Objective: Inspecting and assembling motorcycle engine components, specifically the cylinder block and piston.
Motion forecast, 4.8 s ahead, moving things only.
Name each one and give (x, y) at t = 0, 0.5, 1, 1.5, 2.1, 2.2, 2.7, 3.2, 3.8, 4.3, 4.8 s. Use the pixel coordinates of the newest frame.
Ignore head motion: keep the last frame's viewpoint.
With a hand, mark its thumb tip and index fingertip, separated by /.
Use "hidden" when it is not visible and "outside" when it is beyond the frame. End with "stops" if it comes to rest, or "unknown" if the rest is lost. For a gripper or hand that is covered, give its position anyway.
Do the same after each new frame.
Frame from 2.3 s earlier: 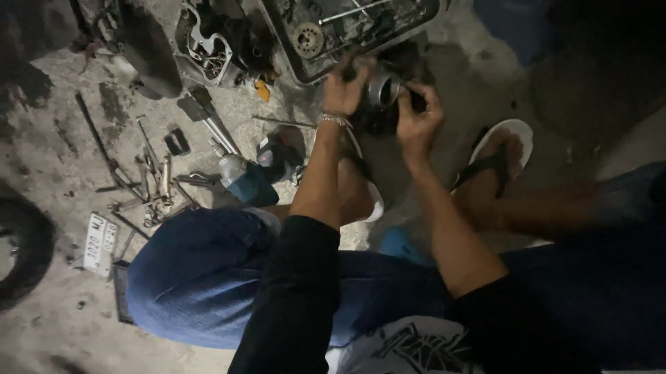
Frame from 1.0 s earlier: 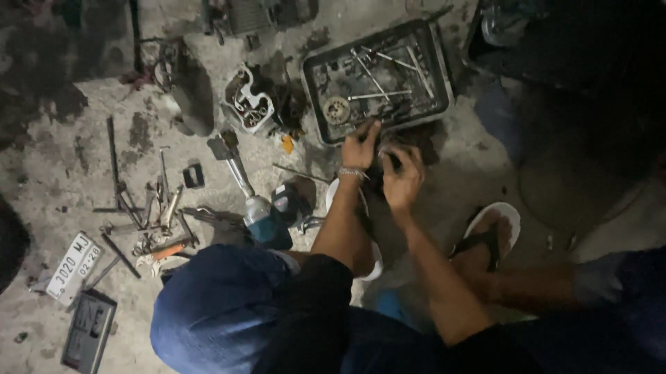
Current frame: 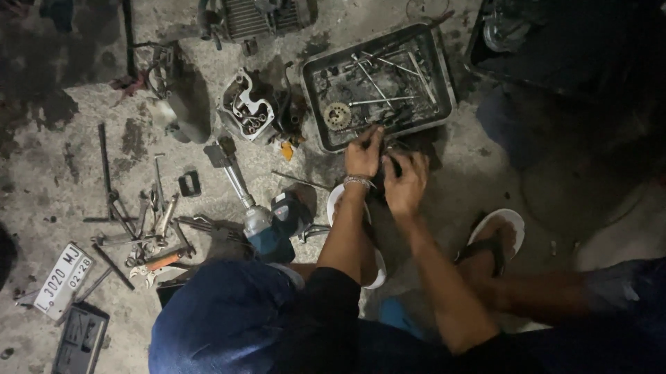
black cylinder block with silver sleeve: (389, 169) (388, 170) (392, 171) (393, 170) (396, 172) (394, 174) (395, 173) (398, 172) (397, 170) (404, 165) (410, 165)
left hand: (380, 128)/(376, 128) (381, 127)/(378, 127) (384, 126)/(381, 125) (385, 127)/(381, 127) (383, 127)/(379, 127) (382, 126)/(378, 126) (385, 127)/(377, 129) (386, 127)/(379, 128) (388, 126)/(381, 127) (387, 126)/(382, 127) (396, 127)/(387, 126)
right hand: (384, 156)/(389, 155) (392, 153)/(394, 152) (384, 155)/(390, 160) (389, 154)/(393, 163) (386, 152)/(393, 159) (387, 151)/(393, 157) (387, 157)/(399, 158) (392, 159)/(398, 157) (393, 156)/(398, 157) (416, 142)/(418, 136) (431, 134)/(431, 134)

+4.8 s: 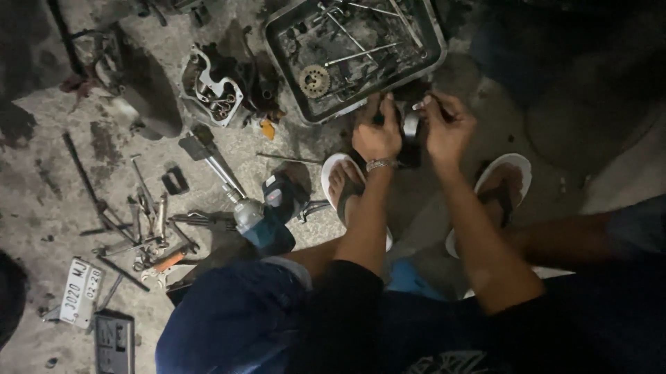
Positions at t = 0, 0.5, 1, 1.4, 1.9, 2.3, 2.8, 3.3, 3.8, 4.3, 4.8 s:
black cylinder block with silver sleeve: (410, 134) (405, 135) (399, 134) (397, 136) (397, 135) (396, 134) (397, 135) stops
small metal scraper blade: (417, 106) (406, 107) (401, 103) (398, 104) (394, 104) (393, 103) (390, 101) (391, 106) hidden hidden hidden
left hand: (389, 94)/(379, 94) (388, 98)/(378, 97) (380, 97)/(372, 96) (377, 96)/(368, 96) (374, 95)/(365, 95) (373, 95)/(367, 95) (372, 95)/(366, 94) (371, 95)/(365, 95) (369, 96)/(363, 95) stops
right hand: (429, 96)/(429, 95) (408, 109)/(417, 99) (409, 104)/(406, 101) (405, 104)/(401, 101) (401, 102)/(399, 102) (398, 105)/(399, 100) (394, 104)/(397, 97) (394, 105)/(395, 100) (392, 104)/(394, 100) (393, 108)/(394, 106) (390, 105)/(391, 98)

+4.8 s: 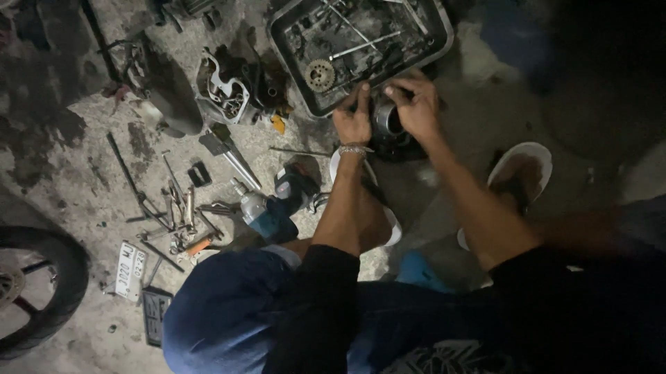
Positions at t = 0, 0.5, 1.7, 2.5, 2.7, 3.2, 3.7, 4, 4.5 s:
black cylinder block with silver sleeve: (392, 127) (394, 127) (376, 123) (393, 124) (393, 124) (391, 125) (386, 119) (383, 114) (381, 115)
small metal scraper blade: hidden hidden (370, 87) (424, 78) (430, 78) (410, 86) (381, 93) (376, 92) (375, 94)
left hand: (366, 87)/(364, 84) (364, 88)/(363, 87) (362, 82)/(362, 79) (349, 87)/(345, 81) (371, 92)/(361, 83) (359, 84)/(356, 84) (384, 102)/(360, 90) (386, 103)/(355, 92) (382, 101)/(355, 96)
right hand: (387, 91)/(388, 83) (384, 91)/(380, 88) (375, 92)/(375, 87) (425, 84)/(425, 79) (432, 83)/(430, 78) (418, 86)/(412, 79) (390, 93)/(384, 81) (385, 93)/(379, 84) (383, 92)/(376, 89)

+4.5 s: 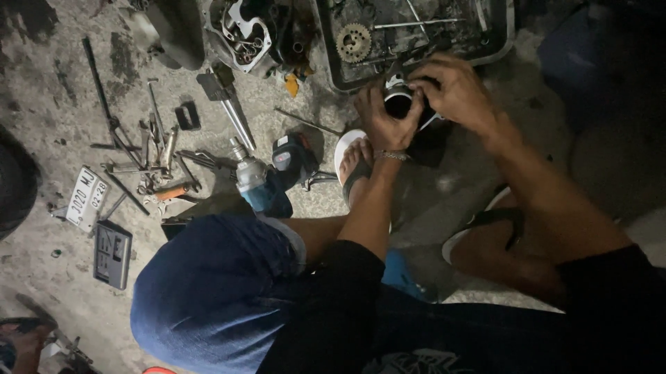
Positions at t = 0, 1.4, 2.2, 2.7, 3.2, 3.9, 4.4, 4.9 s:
left hand: (415, 95)/(386, 80) (413, 86)/(388, 76) (409, 79)/(385, 81) (408, 77)/(389, 79) (418, 74)/(386, 79) (413, 74)/(386, 76) stops
right hand: (418, 85)/(412, 79) (425, 84)/(415, 79) (415, 74)/(410, 78) (413, 71)/(405, 71) (415, 61)/(412, 57) (414, 72)/(410, 76) (415, 75)/(411, 77) (417, 78)/(409, 81)

